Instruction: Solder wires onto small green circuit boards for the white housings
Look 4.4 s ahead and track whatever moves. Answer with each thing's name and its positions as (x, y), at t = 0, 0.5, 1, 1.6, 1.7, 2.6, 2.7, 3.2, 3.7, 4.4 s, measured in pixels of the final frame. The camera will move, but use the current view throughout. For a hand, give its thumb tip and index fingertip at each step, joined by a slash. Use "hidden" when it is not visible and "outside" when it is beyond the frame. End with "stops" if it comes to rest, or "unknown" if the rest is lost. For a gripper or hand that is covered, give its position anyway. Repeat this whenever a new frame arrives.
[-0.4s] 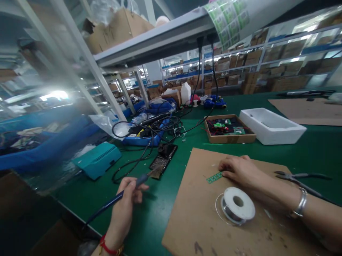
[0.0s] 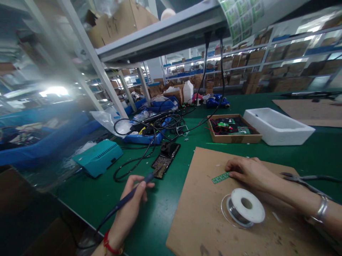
blue soldering iron: (135, 191) (139, 195) (122, 194) (136, 192) (134, 190) (148, 177) (158, 174) (156, 165) (153, 164) (158, 169)
strip of green circuit boards: (220, 178) (222, 177) (222, 176) (249, 170) (254, 176) (251, 196) (247, 199) (246, 201) (251, 200) (251, 198)
left hand: (145, 180)/(145, 180) (147, 197)/(148, 188) (119, 190)/(123, 193) (132, 184)/(137, 189) (139, 185)/(140, 184) (158, 178)/(153, 174) (166, 174)/(161, 169) (159, 168)/(159, 162) (157, 165)/(157, 159) (161, 173)/(161, 167)
right hand: (231, 172)/(228, 171) (233, 172)/(229, 172) (237, 175)/(235, 175) (270, 176)/(266, 173) (278, 186)/(272, 182) (276, 214)/(271, 207) (273, 216)/(267, 209) (273, 217)/(267, 211) (281, 215)/(273, 210) (280, 215)/(272, 209)

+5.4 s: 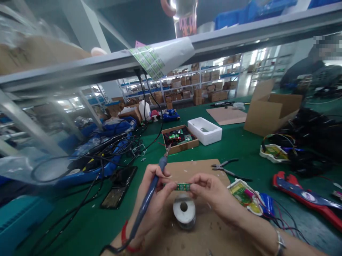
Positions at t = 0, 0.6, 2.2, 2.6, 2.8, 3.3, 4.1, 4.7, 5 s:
blue soldering iron: (154, 183) (158, 184) (142, 215) (144, 217) (146, 218) (150, 220) (177, 196) (195, 190) (193, 190)
strip of green circuit boards: (182, 187) (168, 186) (162, 187) stops
small green circuit board: hidden (192, 187) (194, 211) (194, 211) (194, 211) (194, 211) (194, 211) hidden hidden
white housing with wires and blue battery: (245, 196) (245, 196) (245, 196) (245, 196) (236, 198) (228, 194) (221, 208) (222, 206) (224, 200)
left hand: (173, 184)/(163, 180) (165, 183)/(163, 179) (153, 234)/(148, 233) unknown
right hand: (188, 187)/(189, 187) (193, 186)/(192, 185) (253, 174)/(247, 170) (242, 193)/(240, 192) (228, 198)/(227, 195) (225, 196)/(230, 201) (211, 202)/(213, 205) (210, 201)/(213, 206) (212, 210)/(212, 209)

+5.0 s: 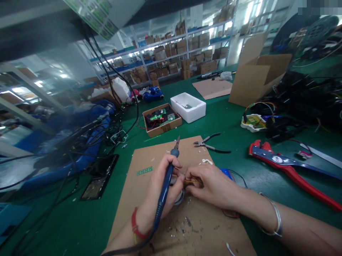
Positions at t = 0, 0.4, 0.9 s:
blue soldering iron: (169, 173) (164, 175) (160, 175)
white housing with wires and blue battery: (203, 174) (201, 175) (194, 178)
left hand: (181, 176)/(178, 168) (181, 177)/(175, 166) (178, 175)/(170, 166)
right hand: (189, 186)/(190, 186) (187, 183)/(190, 186) (186, 179)/(186, 174)

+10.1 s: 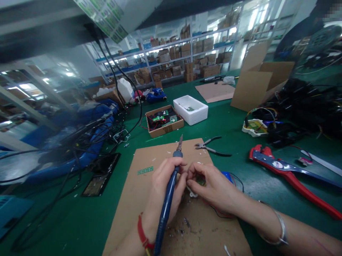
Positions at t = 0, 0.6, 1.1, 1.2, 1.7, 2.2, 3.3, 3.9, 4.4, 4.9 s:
blue soldering iron: (173, 179) (155, 183) (164, 194) stops
small green circuit board: hidden (177, 180) (176, 186) (175, 187) (175, 189) (175, 188) (177, 186) stops
white housing with wires and blue battery: (199, 183) (197, 179) (189, 182) (187, 183) (189, 183) (187, 181) (190, 176) stops
left hand: (183, 173)/(185, 166) (170, 181)/(169, 172) (174, 191)/(177, 183) stops
right hand: (189, 180)/(188, 182) (187, 182)/(185, 184) (188, 188)/(187, 193) (189, 189)/(189, 195) (186, 184)/(186, 190) (190, 182)/(189, 188) (186, 182)/(185, 188) (188, 184)/(187, 190) (187, 189)/(187, 195) (187, 185)/(188, 190)

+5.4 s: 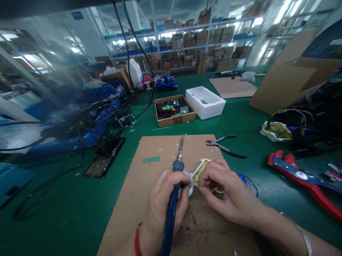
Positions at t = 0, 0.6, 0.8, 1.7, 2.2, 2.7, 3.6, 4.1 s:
left hand: (185, 188)/(189, 183) (185, 188)/(190, 182) (184, 187)/(190, 181) (185, 200)/(192, 192) (184, 195)/(194, 192) (183, 196)/(194, 191) (183, 199)/(193, 194) (183, 196)/(192, 189)
right hand: (204, 187)/(205, 192) (199, 181)/(198, 186) (198, 181)/(199, 188) (199, 181)/(197, 190) (206, 185)/(206, 188) (204, 187)/(202, 191) (203, 184)/(200, 193) (204, 186)/(202, 196)

